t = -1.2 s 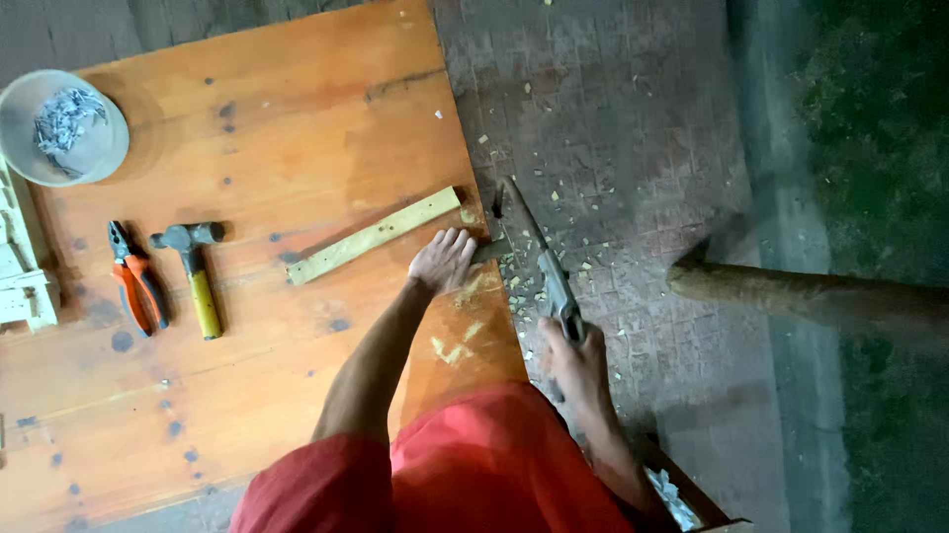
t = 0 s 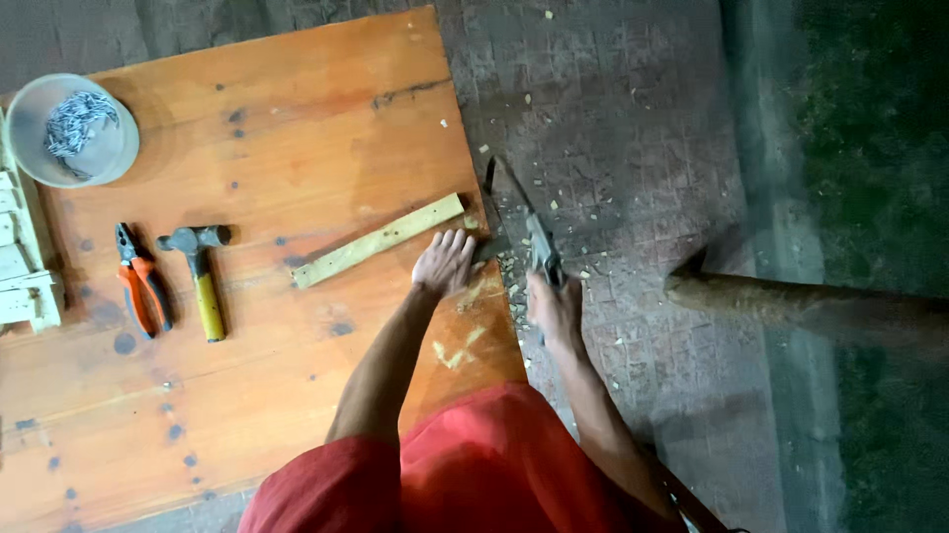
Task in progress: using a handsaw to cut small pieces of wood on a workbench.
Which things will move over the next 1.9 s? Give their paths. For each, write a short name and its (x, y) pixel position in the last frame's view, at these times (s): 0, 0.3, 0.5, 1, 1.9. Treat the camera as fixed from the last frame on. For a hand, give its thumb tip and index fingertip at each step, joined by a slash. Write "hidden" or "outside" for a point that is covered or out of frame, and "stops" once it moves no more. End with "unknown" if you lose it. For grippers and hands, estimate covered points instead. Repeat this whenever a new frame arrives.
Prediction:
gray-handled hacksaw: (535, 234) (546, 271) (550, 273) (528, 234) (551, 271)
right hand: (529, 270)/(534, 302) (540, 327)/(549, 361) (547, 329)/(563, 365) (522, 270)/(531, 294) (549, 320)/(563, 355)

